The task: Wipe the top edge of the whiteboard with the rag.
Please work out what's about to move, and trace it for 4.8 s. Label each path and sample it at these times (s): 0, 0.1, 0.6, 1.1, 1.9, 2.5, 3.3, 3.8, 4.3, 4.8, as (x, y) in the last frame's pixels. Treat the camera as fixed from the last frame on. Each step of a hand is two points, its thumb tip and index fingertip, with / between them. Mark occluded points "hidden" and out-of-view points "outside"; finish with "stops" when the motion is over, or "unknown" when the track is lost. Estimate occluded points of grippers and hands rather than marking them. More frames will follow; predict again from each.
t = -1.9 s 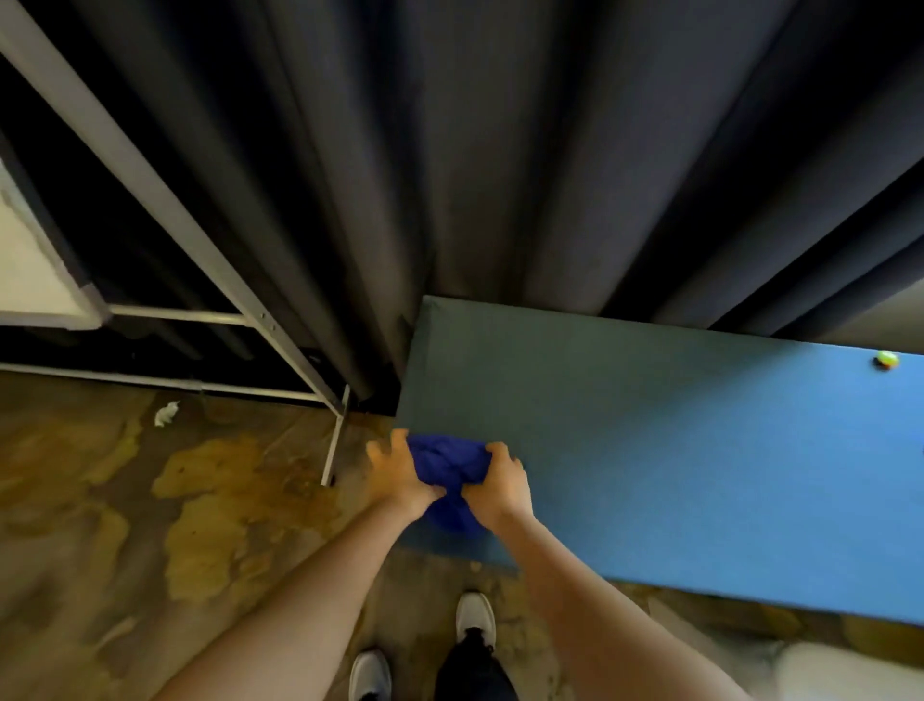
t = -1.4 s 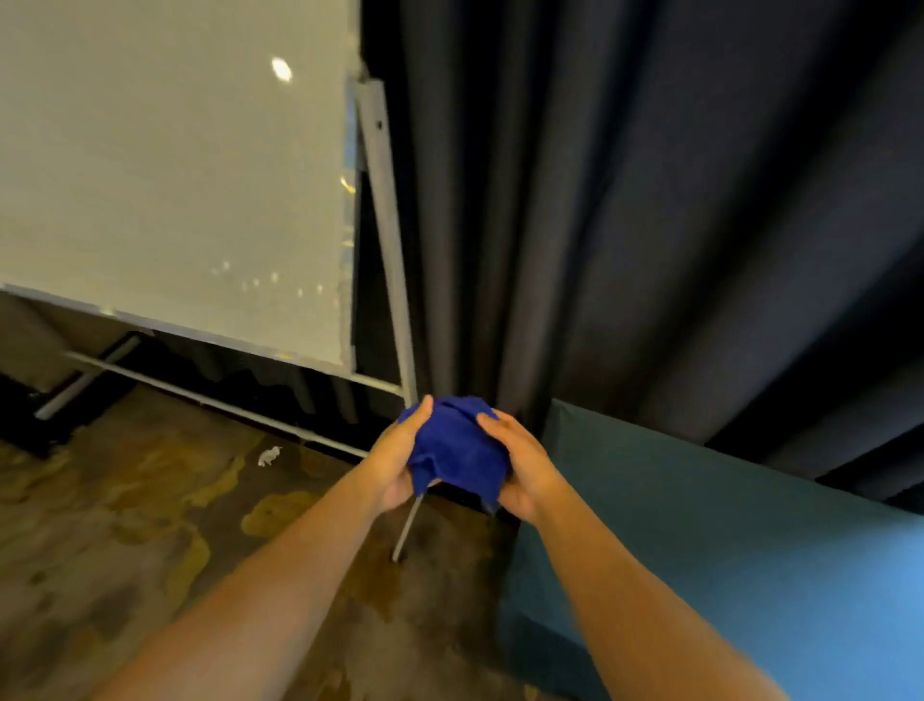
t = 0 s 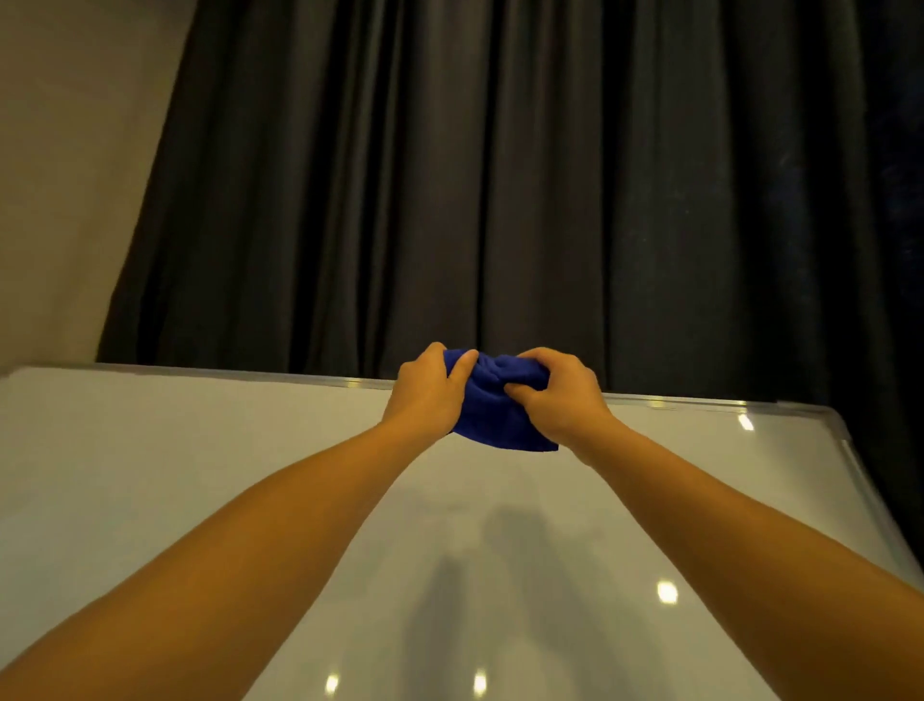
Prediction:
blue rag: (494, 400) (484, 387) (477, 379) (493, 380) (570, 386) (584, 392) (698, 404) (745, 394) (828, 426) (817, 447)
left hand: (469, 349)/(454, 369) (462, 342)/(448, 361) (468, 349)/(454, 363) (457, 384)/(438, 372) (470, 432)/(452, 373) (486, 436)/(457, 376) (680, 475)/(620, 397) (689, 472)/(621, 395) (693, 469)/(627, 392) (713, 474)/(655, 395)
right hand: (506, 382)/(506, 363) (495, 371)/(494, 354) (493, 376)/(492, 340) (457, 408)/(480, 361) (544, 400)/(561, 369) (549, 414)/(574, 381) (674, 442)/(684, 401) (707, 437)/(736, 392) (829, 397)/(857, 427) (765, 477)/(804, 427)

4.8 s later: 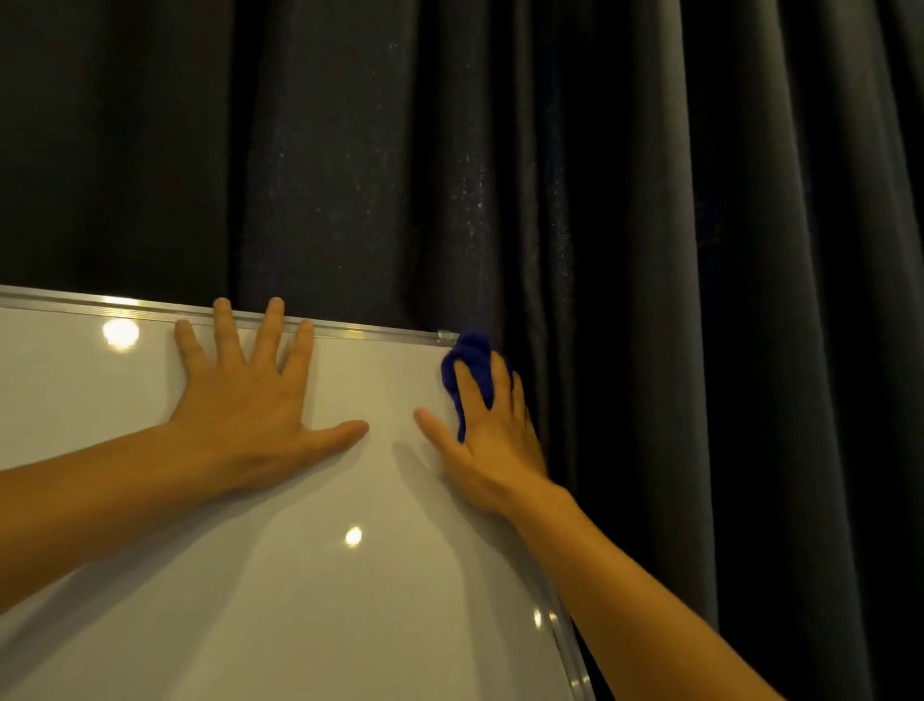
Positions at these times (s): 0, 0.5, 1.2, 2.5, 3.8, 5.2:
blue rag: (474, 376) (463, 364) (474, 466) outside outside outside
left hand: (359, 419)/(303, 312) (415, 449)/(365, 342) (433, 477)/(388, 366) outside/(507, 558) outside outside
right hand: (422, 415)/(464, 354) (411, 383)/(436, 330) (446, 424)/(485, 373) outside outside outside

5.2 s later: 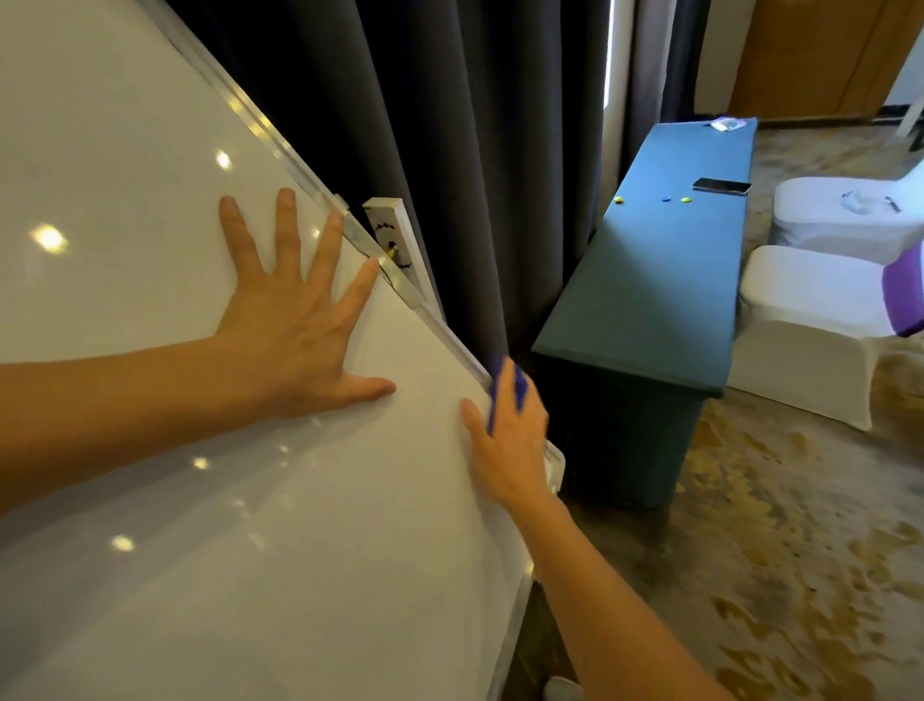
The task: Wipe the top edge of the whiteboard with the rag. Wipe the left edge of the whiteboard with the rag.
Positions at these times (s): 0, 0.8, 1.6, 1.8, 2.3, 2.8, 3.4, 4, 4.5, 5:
blue rag: (508, 393) (520, 397) (600, 522) (634, 528) (582, 507) (544, 566) (497, 623) outside outside outside
left hand: (403, 379)/(377, 245) (480, 441)/(458, 332) (577, 542)/(519, 491) (585, 543)/(523, 509) (526, 615)/(524, 577) (557, 572)/(522, 556) (484, 501)/(534, 567) (454, 528)/(511, 586) (428, 611)/(489, 666) outside
right hand: (466, 402)/(514, 361) (482, 407)/(518, 363) (564, 460)/(567, 486) (595, 476)/(598, 507) (629, 525)/(591, 563) (578, 555)/(559, 590) (521, 594)/(507, 652) outside outside outside

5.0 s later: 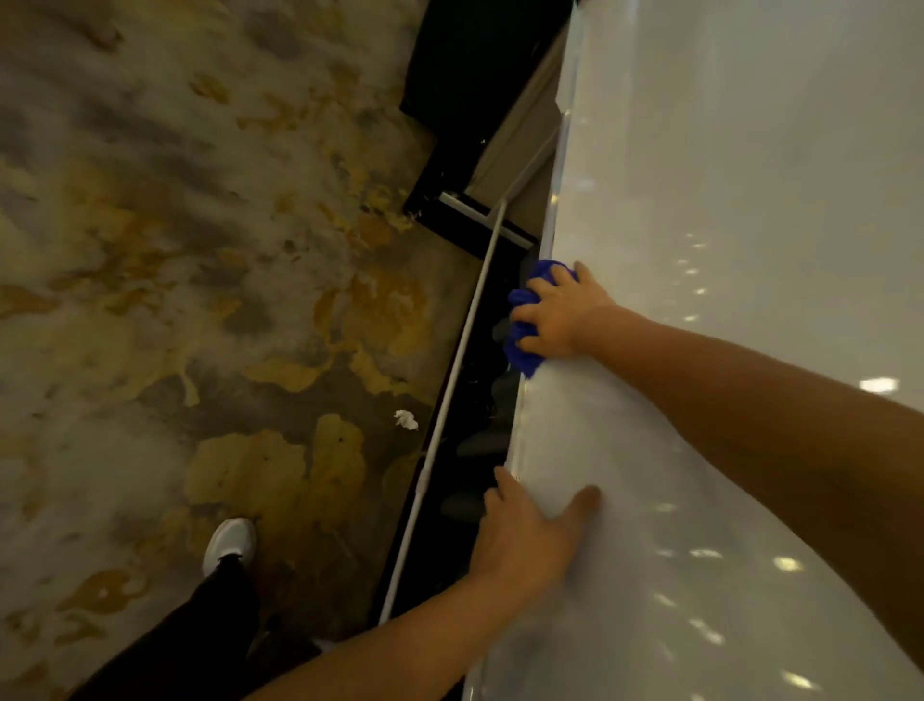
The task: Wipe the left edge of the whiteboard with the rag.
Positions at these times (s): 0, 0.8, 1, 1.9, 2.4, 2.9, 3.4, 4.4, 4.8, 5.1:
blue rag: (534, 318) (540, 240) (548, 178) (564, 99) (565, 87) (579, 8) outside outside outside outside
left hand: (602, 482)/(510, 459) (612, 267)/(537, 298) (615, 184)/(533, 234) (598, 128)/(566, 152) (569, 87)/(555, 106) (582, 39)/(581, 37) (582, 5)/outside outside/(598, 17) outside outside
right hand: (520, 339)/(519, 316) (531, 254)/(522, 244) (539, 191)/(533, 185) (546, 110)/(544, 98) (551, 102)/(554, 40) (565, 36)/(561, 9) (578, 3)/outside outside outside outside

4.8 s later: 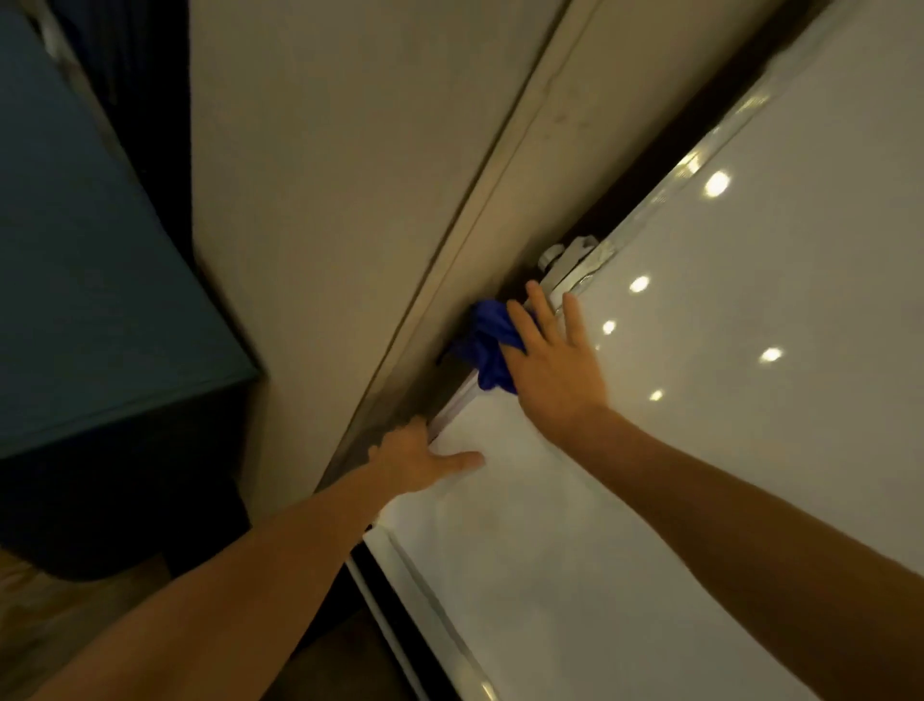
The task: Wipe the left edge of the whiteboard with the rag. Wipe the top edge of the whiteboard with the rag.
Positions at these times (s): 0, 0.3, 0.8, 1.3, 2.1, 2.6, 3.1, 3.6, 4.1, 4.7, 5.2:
blue rag: (492, 345) (504, 355) (608, 254) (603, 261) (704, 193) (827, 70) outside outside outside outside hidden
left hand: (487, 449)/(428, 420) (527, 430)/(491, 373) (619, 312)/(596, 261) (627, 321)/(610, 269) (694, 301)/(618, 224) (789, 258)/(718, 171) (906, 170)/(850, 53) outside outside outside outside
right hand: (514, 380)/(503, 344) (536, 400)/(522, 361) (629, 251)/(627, 197) (580, 287)/(574, 228) (642, 251)/(656, 180) (823, 69)/(823, 15) outside outside outside outside unknown

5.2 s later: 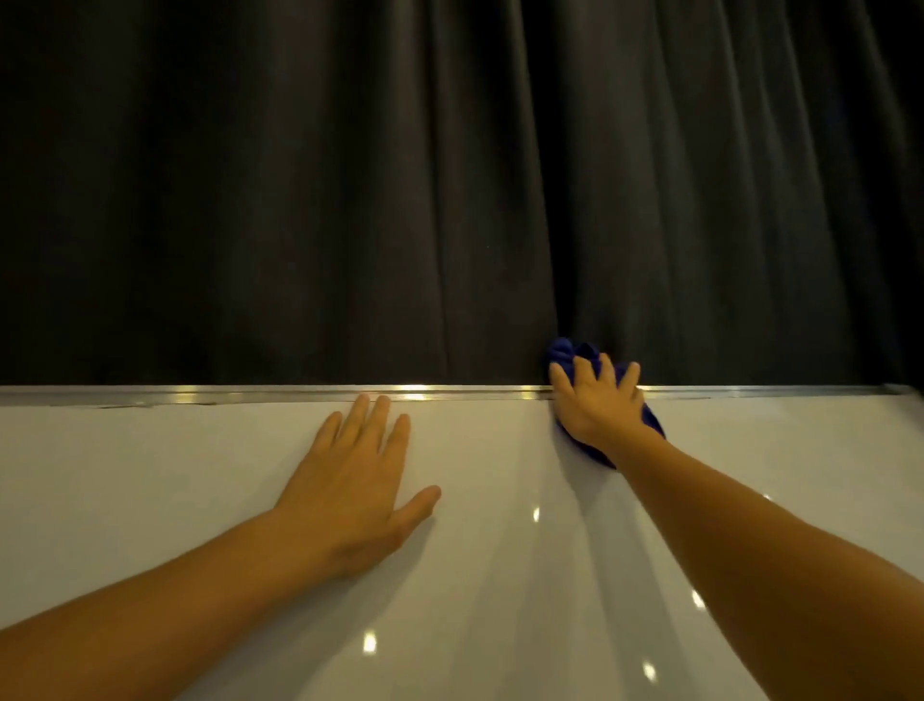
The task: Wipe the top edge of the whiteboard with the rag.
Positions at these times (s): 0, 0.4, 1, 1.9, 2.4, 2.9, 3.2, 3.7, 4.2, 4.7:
blue rag: (595, 396) (596, 395) (712, 396) (835, 392) (793, 388) (818, 387) (860, 387) (892, 365) (914, 422) outside
left hand: (435, 484)/(402, 401) (569, 451)/(495, 381) (666, 435)/(590, 365) (837, 423)/(758, 366) (851, 443)/(772, 380) (877, 444)/(785, 382) (907, 445)/(805, 385) (914, 447)/(818, 388) outside/(903, 446) outside
right hand: (559, 370)/(579, 361) (563, 396)/(555, 378) (688, 382)/(672, 384) (773, 378)/(754, 365) (794, 392)/(777, 368) (832, 408)/(820, 375) (909, 400)/(884, 372) outside outside outside

